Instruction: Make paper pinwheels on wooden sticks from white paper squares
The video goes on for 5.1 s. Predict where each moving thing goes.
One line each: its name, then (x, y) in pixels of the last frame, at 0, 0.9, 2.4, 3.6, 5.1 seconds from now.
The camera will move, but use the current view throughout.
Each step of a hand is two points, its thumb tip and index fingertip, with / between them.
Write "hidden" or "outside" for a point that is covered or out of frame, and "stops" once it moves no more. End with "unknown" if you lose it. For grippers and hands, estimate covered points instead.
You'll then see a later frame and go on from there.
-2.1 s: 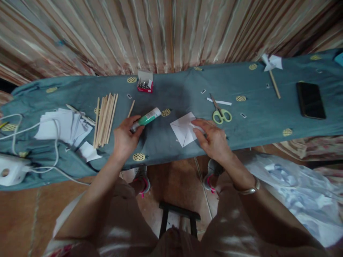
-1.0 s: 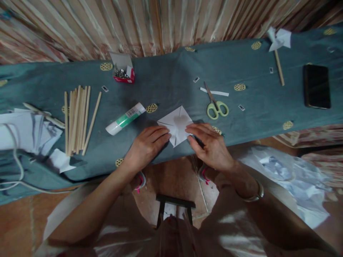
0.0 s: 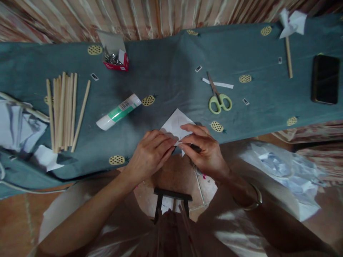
white pinwheel paper: (177, 131) (178, 132) (179, 131) (170, 126) (178, 133)
right hand: (182, 145)/(180, 146) (183, 142)/(183, 144) (189, 140)/(176, 136) (190, 142)/(180, 133) (184, 142)/(182, 143)

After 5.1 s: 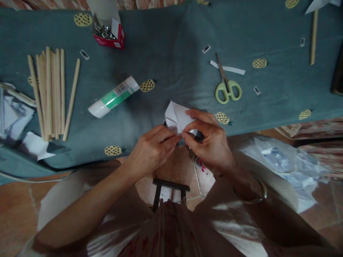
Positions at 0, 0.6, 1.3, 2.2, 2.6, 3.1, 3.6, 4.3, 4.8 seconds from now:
left hand: (177, 143)/(182, 140) (177, 142)/(181, 139) (177, 142)/(180, 139) (172, 137)/(177, 134) (172, 134)/(174, 129) (176, 140)/(176, 137) (174, 146)/(174, 146) (177, 148)/(181, 144) (177, 146)/(179, 144)
right hand: (185, 133)/(183, 135) (184, 132)/(183, 135) (186, 134)/(176, 130) (199, 125)/(189, 109) (194, 129)/(185, 119) (190, 136)/(183, 125) (189, 140)/(185, 139) (183, 132)/(181, 135) (182, 132)/(180, 133)

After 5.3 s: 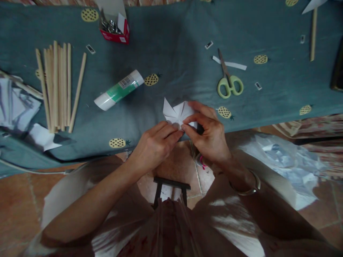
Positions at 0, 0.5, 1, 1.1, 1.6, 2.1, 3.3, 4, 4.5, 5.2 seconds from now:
left hand: (179, 139)/(183, 134) (179, 138)/(182, 134) (179, 138)/(183, 134) (179, 137)/(183, 134) (176, 134)/(180, 129) (181, 136)/(180, 127) (176, 141)/(178, 137) (178, 143)/(185, 138) stops
right hand: (185, 125)/(183, 125) (185, 126)/(178, 123) (188, 130)/(176, 125) (187, 130)/(174, 125) (200, 123)/(187, 110) (199, 122)/(188, 114) (189, 131)/(188, 131) (185, 128)/(182, 129) (185, 128)/(184, 125) (185, 130)/(183, 130)

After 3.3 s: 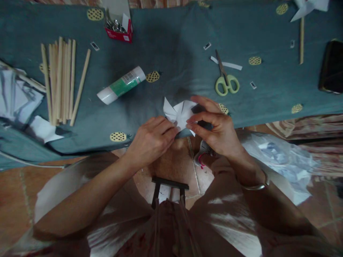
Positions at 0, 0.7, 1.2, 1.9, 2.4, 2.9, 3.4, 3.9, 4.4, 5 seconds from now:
left hand: (176, 135)/(177, 131) (177, 137)/(184, 132) (177, 136)/(184, 133) (176, 135)/(186, 133) (177, 136)/(185, 132) (178, 136)/(183, 133) (178, 135)/(183, 132) (178, 135)/(183, 132) (178, 134)/(183, 132) (165, 120)/(168, 115)
right hand: (188, 125)/(187, 125) (184, 122)/(181, 123) (184, 122)/(183, 120) (185, 125)/(182, 125) (184, 125)/(180, 125) (183, 127)/(178, 125) (183, 126)/(177, 124) (185, 125)/(178, 124) (185, 128)/(177, 123) (181, 132)/(176, 122)

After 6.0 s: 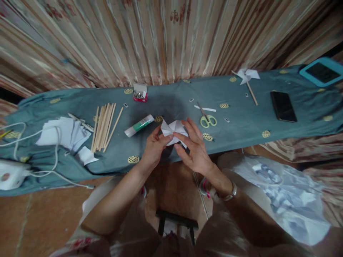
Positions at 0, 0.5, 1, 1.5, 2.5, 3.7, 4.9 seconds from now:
white pinwheel paper: (174, 133) (174, 130) (174, 130) (171, 131) (163, 125) (164, 122) (159, 124)
left hand: (177, 136)/(170, 125) (176, 132)/(167, 120) (176, 133)/(169, 122) (175, 134)/(167, 121) (166, 127)/(159, 115) (165, 122)/(158, 114) (160, 123)/(154, 114)
right hand: (176, 146)/(172, 135) (184, 129)/(187, 116) (177, 130)/(181, 122) (171, 132)/(176, 123) (163, 125)/(168, 119) (166, 122)/(171, 116) (170, 117)/(169, 119)

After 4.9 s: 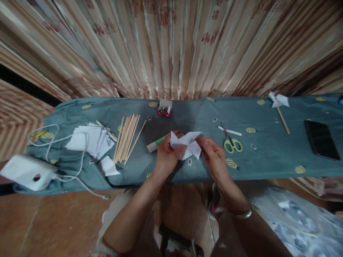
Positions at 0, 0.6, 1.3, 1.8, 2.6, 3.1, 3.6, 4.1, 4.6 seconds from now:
white pinwheel paper: (186, 145) (169, 143) (161, 144) (161, 145) (162, 145) (165, 145) (186, 147) (197, 145) (200, 148)
metal thumbtack: hidden hidden hidden hidden hidden hidden hidden (225, 149) (202, 153)
left hand: (188, 146)/(180, 133) (170, 145)/(162, 130) (161, 146)/(155, 132) (161, 147)/(155, 132) (162, 147)/(156, 133) (167, 147)/(159, 132) (189, 148)/(180, 134) (200, 145)/(190, 134) (204, 147)/(195, 136)
right hand: (201, 141)/(197, 141) (172, 117)/(168, 117) (161, 111)/(160, 112) (164, 107)/(163, 110) (164, 109)/(163, 113) (191, 142)/(190, 143) (198, 159)/(196, 160) (225, 151)/(224, 152) (205, 156)/(202, 157)

